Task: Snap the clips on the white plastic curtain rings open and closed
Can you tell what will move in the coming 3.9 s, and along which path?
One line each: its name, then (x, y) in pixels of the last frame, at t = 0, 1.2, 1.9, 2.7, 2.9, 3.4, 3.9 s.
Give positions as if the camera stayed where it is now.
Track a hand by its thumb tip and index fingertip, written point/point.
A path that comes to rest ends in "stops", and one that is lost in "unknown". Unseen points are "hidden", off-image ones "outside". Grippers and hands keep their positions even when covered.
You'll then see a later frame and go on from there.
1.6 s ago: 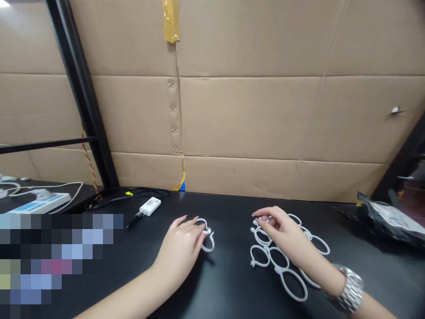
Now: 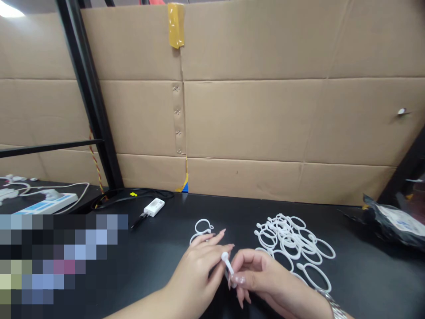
white plastic curtain ring: (229, 269) (229, 272) (226, 271) (200, 241) (199, 242) (193, 235) (193, 235)
white plastic curtain ring: hidden hidden hidden hidden (274, 229) (274, 228) (246, 255)
left hand: (223, 258)/(238, 251) (221, 258)/(234, 252) (218, 254)/(232, 252) (202, 224)/(207, 224) (197, 225)/(202, 219) (198, 224)/(203, 211) (230, 256)/(228, 245)
right hand: (235, 281)/(234, 279) (227, 276)/(222, 307) (227, 271)/(229, 311) (265, 226)/(266, 228) (273, 231)/(272, 230) (271, 232)/(272, 236) (247, 244)/(249, 250)

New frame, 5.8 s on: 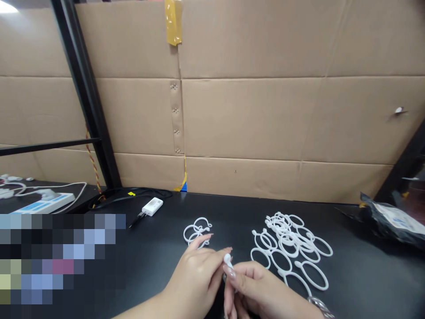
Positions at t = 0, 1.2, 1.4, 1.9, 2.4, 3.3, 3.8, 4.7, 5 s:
white plastic curtain ring: (228, 267) (229, 270) (228, 271) (224, 271) (227, 258) (203, 238) stops
white plastic curtain ring: (270, 240) (270, 240) (270, 240) (270, 240) (270, 240) (267, 245) (235, 263) (229, 270) (230, 275)
left hand: (220, 262)/(236, 255) (218, 259)/(233, 259) (220, 262)/(232, 261) (216, 260)/(232, 262) (217, 247)/(227, 256) (199, 225)/(199, 213) (229, 254)/(236, 273) (222, 258)/(233, 262) (221, 257)/(231, 265)
right hand: (224, 266)/(225, 313) (225, 271)/(225, 308) (227, 277)/(227, 317) (225, 276)/(226, 316) (236, 252)/(227, 270) (258, 238)/(268, 245) (238, 278)/(237, 288) (223, 279)/(228, 293) (224, 279)/(231, 300)

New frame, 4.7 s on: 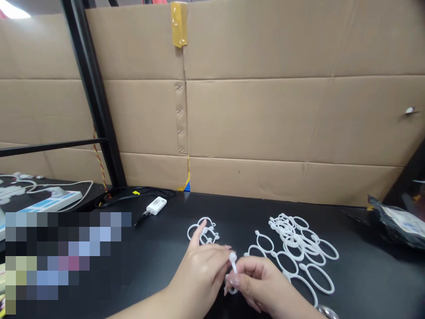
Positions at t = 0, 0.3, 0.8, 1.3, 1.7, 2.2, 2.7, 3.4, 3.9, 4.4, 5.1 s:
white plastic curtain ring: (234, 270) (234, 275) (211, 237) (206, 243) hidden hidden hidden hidden hidden hidden hidden
white plastic curtain ring: (265, 243) (265, 243) (265, 243) (266, 244) (264, 240) (236, 265) (232, 268) (224, 253) (205, 245) hidden hidden
white plastic curtain ring: (257, 254) (257, 254) (257, 254) (257, 254) (257, 254) (257, 254) (257, 254) (256, 257) (256, 258) (254, 250) (236, 274)
left hand: (226, 258)/(237, 263) (225, 257)/(235, 265) (207, 229)/(211, 237) (202, 226)/(208, 216) (214, 236)/(219, 226) (227, 257)/(234, 245) (225, 256)/(236, 253) (217, 240)/(225, 252) (199, 228)/(209, 223) (218, 239)/(223, 225) (228, 265)/(242, 259)
right hand: (227, 279)/(232, 293) (228, 279)/(236, 300) (258, 231)/(254, 222) (272, 238)/(269, 239) (264, 234)/(265, 236) (236, 264)/(237, 258) (229, 282)/(233, 280) (233, 258)/(230, 258) (260, 250)/(258, 247) (251, 242)/(252, 241) (230, 284)/(230, 305)

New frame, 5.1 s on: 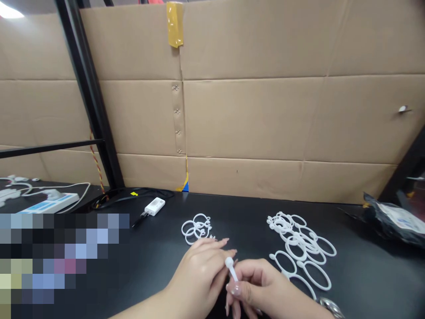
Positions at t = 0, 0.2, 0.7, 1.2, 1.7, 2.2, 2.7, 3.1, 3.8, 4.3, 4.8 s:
white plastic curtain ring: (232, 273) (232, 270) (226, 256) (199, 261) hidden hidden hidden hidden hidden hidden hidden
white plastic curtain ring: hidden hidden hidden (292, 236) (288, 231) (277, 229) (234, 254) (228, 256) (232, 272) (235, 279) (232, 277)
left hand: (226, 264)/(240, 258) (224, 260)/(238, 260) (218, 244)/(223, 258) (191, 229)/(206, 225) (210, 235)/(220, 221) (219, 240)/(228, 225) (231, 251)/(236, 256) (223, 249)/(229, 256) (226, 260)/(237, 258) (224, 266)/(239, 267) (220, 268)/(228, 286)
right hand: (228, 283)/(228, 304) (230, 276)/(231, 302) (241, 250)/(233, 253) (295, 240)/(291, 232) (286, 228)/(293, 228) (270, 226)/(276, 231) (247, 270)/(242, 279) (241, 281)/(226, 270) (225, 279)/(224, 305) (228, 282)/outside (228, 277)/outside

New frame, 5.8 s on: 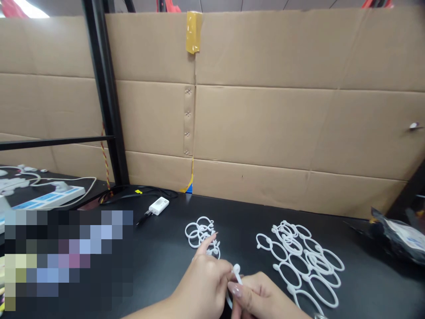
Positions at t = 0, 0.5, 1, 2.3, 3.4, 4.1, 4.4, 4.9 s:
white plastic curtain ring: (236, 282) (236, 282) (237, 284) (206, 235) hidden hidden hidden hidden
white plastic curtain ring: (280, 251) (280, 251) (280, 251) (277, 251) (240, 262) (236, 273) (233, 262) (209, 236)
left hand: (223, 272)/(231, 295) (225, 272)/(232, 296) (227, 273)/(236, 287) (208, 228)/(210, 228) (233, 265)/(239, 244) (227, 263)/(243, 262) (223, 250)/(234, 260) (208, 230)/(214, 227)
right hand: (234, 284)/outside (234, 280)/outside (236, 281)/outside (264, 247)/(271, 242) (249, 256)/(251, 268) (236, 282)/(236, 315) (243, 259)/(233, 272) (266, 249)/(270, 246)

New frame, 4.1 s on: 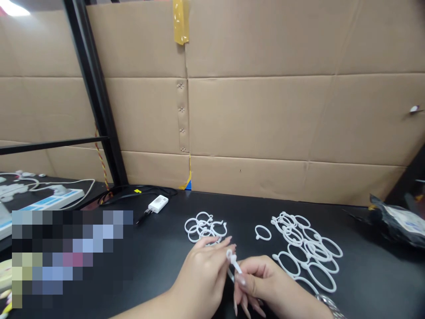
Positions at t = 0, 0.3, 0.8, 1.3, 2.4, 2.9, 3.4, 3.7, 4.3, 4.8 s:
white plastic curtain ring: (234, 266) (232, 255) (208, 231) hidden hidden hidden hidden hidden hidden hidden
white plastic curtain ring: (263, 232) (263, 232) (264, 233) (258, 235) (238, 275) (245, 295) (244, 291) (244, 291) (237, 275) (234, 271)
left hand: (226, 256)/(242, 254) (222, 244)/(233, 253) (207, 225)/(213, 222) (221, 237)/(225, 220) (231, 263)/(244, 261) (242, 277)/(249, 270) (237, 276)/(248, 272) (241, 279)/(250, 269) (229, 266)/(245, 262) (223, 261)/(237, 275)
right hand: (234, 274)/(235, 305) (240, 252)/(232, 265) (265, 241)/(269, 237) (260, 235)/(264, 241) (232, 284)/outside (235, 314)/outside (235, 295)/outside (234, 300)/outside (235, 267)/outside (231, 266)/outside

